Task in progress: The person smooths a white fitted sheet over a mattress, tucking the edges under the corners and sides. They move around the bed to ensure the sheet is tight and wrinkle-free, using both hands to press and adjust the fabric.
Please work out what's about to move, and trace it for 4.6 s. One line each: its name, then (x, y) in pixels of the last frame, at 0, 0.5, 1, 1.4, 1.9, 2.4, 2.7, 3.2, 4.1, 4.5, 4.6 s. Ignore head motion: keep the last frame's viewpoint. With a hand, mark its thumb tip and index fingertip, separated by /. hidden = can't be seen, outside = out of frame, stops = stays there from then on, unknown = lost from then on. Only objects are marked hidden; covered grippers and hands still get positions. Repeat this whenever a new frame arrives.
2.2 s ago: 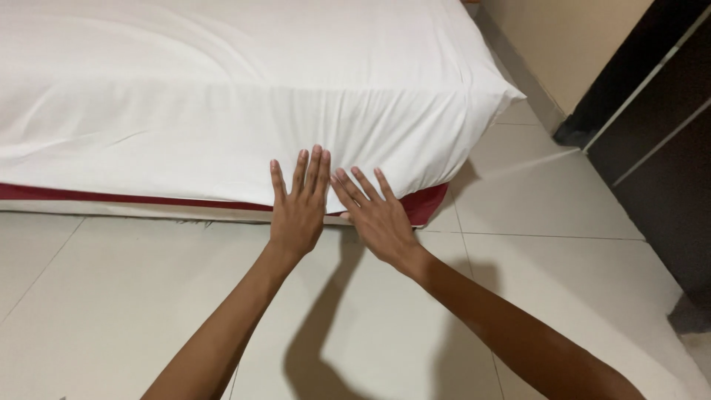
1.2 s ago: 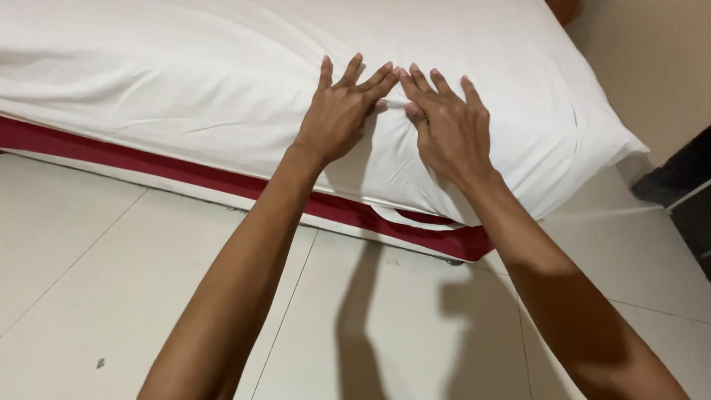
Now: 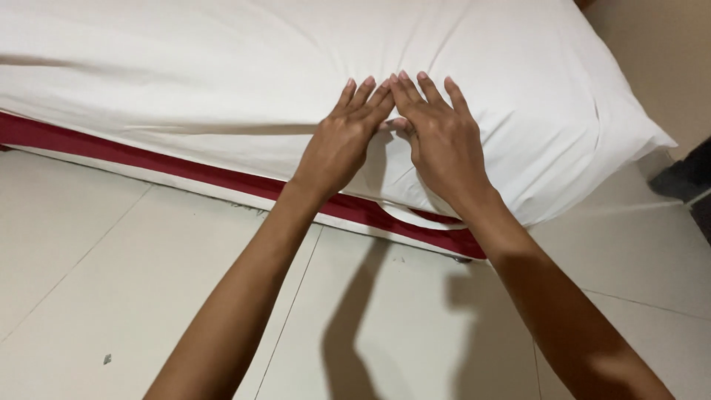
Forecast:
white fitted sheet: (311, 83) (291, 67) (275, 68) (270, 62) (269, 68) (274, 84) (287, 92) (309, 95) (281, 80) outside outside
left hand: (366, 119)/(394, 88) (410, 146)/(400, 83) (383, 102)/(394, 71) (360, 80)/(377, 59) (374, 94)/(390, 53) (405, 111)/(413, 60) (491, 142)/(482, 74) (545, 135)/(551, 80) (552, 172)/(565, 115) (451, 88)/(447, 22) (415, 69)/(403, 7)
right hand: (393, 123)/(392, 83) (399, 137)/(404, 80) (404, 102)/(397, 75) (394, 89)/(388, 56) (392, 87)/(384, 79) (415, 123)/(446, 45) (505, 155)/(554, 69) (556, 130)/(556, 87) (559, 164)/(573, 121) (452, 70)/(481, 2) (419, 53)/outside

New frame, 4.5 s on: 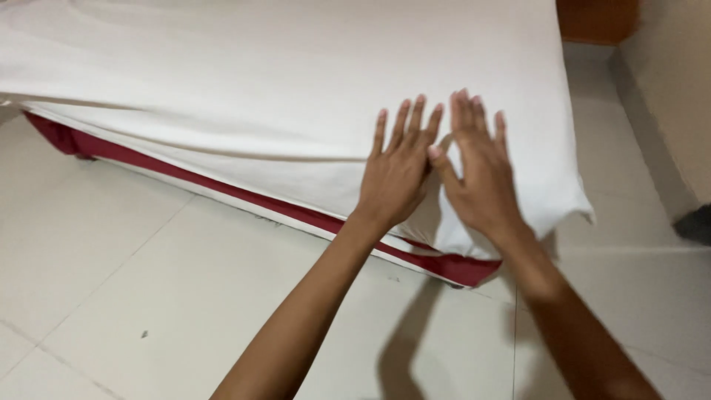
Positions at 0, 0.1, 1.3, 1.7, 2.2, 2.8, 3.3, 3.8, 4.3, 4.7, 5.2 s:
white fitted sheet: (300, 94) (300, 94) (300, 94) (300, 94) (300, 94) (300, 94) (300, 94) (300, 94) (273, 119) (271, 111) (286, 104)
left hand: (441, 154)/(437, 105) (411, 139)/(402, 93) (263, 52)/outside (262, 61)/outside (256, 59)/outside (221, 126)/(209, 79) (231, 158)/(229, 126) (257, 141)/(248, 115) (263, 134)/(266, 112) (263, 135)/(269, 117) (268, 138)/(275, 118)
right hand: (437, 146)/(462, 94) (411, 132)/(433, 80) outside outside outside (312, 86)/(333, 53) (281, 130)/(304, 110) (266, 125)/(290, 110) (265, 130)/(285, 106) (270, 134)/(275, 113) (272, 123)/(273, 109)

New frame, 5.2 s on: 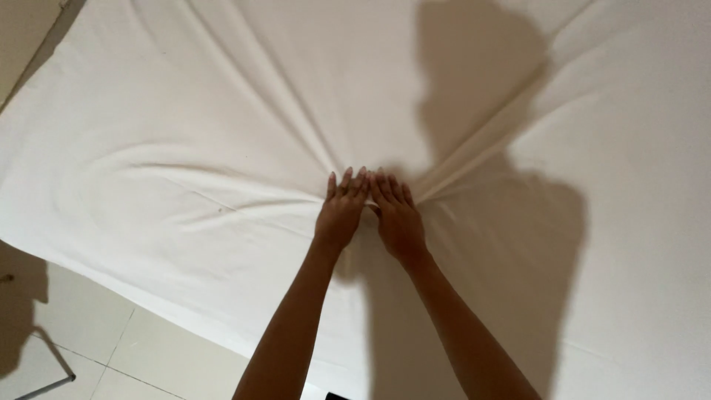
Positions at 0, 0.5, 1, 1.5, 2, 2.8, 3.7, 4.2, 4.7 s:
white fitted sheet: (389, 161) (371, 167) (382, 207) (389, 197) (398, 202) (427, 194) (433, 220) (435, 248) (450, 271)
left hand: (359, 202)/(369, 174) (387, 252)/(361, 200) (373, 236)/(378, 211) (386, 244)/(391, 219) (428, 268)/(404, 221) (411, 264)/(420, 234) (435, 290)/(433, 258) (420, 279)/(439, 256) (450, 284)/(444, 240)
right hand: (373, 204)/(374, 177) (392, 252)/(417, 206) (402, 237)/(401, 212) (427, 240)/(420, 220) (413, 268)/(438, 219) (440, 272)/(435, 247) (444, 302)/(472, 260) (449, 281)/(454, 259) (458, 287)/(481, 259)

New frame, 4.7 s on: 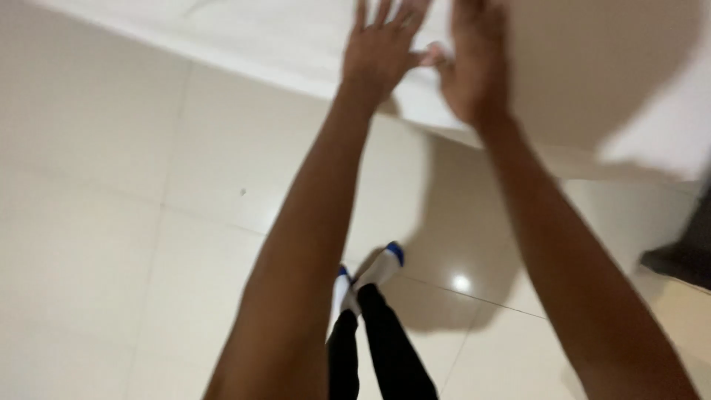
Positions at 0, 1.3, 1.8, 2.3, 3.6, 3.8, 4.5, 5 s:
white fitted sheet: (422, 50) (397, 46) (392, 12) (445, 40) (432, 44) (430, 46) outside (414, 21)
left hand: (424, 72)/(413, 7) (405, 94)/(419, 63) (441, 113)/(437, 51) (426, 108)/(445, 66) (435, 105)/(447, 64) (436, 114)/(451, 72) (431, 127)/(462, 84) (496, 136)/(506, 91)
right hand: (430, 58)/(455, 4) (438, 79)/(432, 75) (443, 124)/(481, 57) (456, 115)/(454, 78) (447, 131)/(477, 63) (444, 124)/(470, 63) (477, 120)/(476, 73) (501, 149)/(517, 86)

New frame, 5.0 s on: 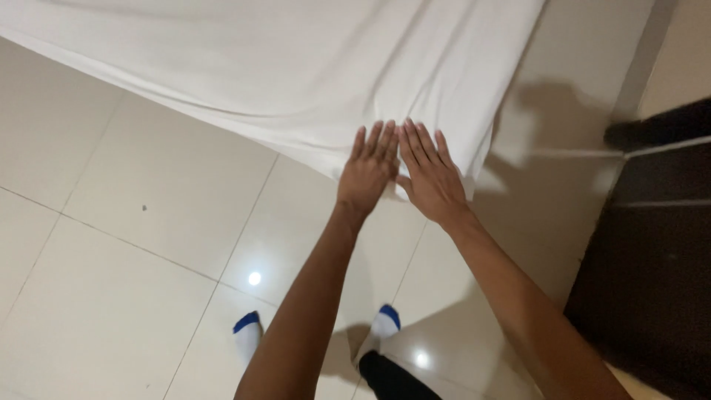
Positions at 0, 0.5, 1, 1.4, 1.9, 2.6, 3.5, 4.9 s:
white fitted sheet: (322, 67) (356, 110) (369, 106) (380, 88) (368, 99) (384, 93) (363, 118) (384, 118)
left hand: (394, 165)/(399, 130) (407, 170)/(405, 144) (400, 163)/(407, 139) (408, 159)/(415, 135) (409, 161)/(417, 127) (420, 146)/(414, 132) (433, 135)/(430, 114) (394, 144)/(368, 139)
right hand: (394, 177)/(403, 127) (418, 169)/(423, 134) (421, 155)/(414, 132) (429, 153)/(422, 131) (437, 178)/(460, 121) (426, 156)/(450, 114) (435, 120)/(474, 101) (410, 134)/(417, 123)

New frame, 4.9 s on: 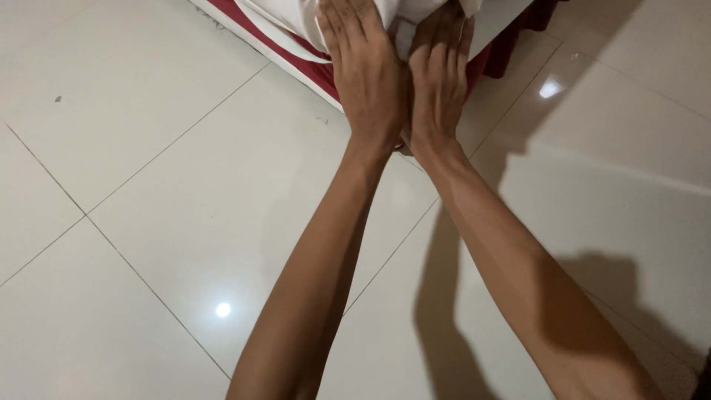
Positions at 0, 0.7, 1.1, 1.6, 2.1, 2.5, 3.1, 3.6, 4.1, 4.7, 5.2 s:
white fitted sheet: (383, 17) outside outside stops
left hand: (388, 25)/outside (404, 4)/outside outside unknown
right hand: (418, 50)/(431, 18) outside unknown

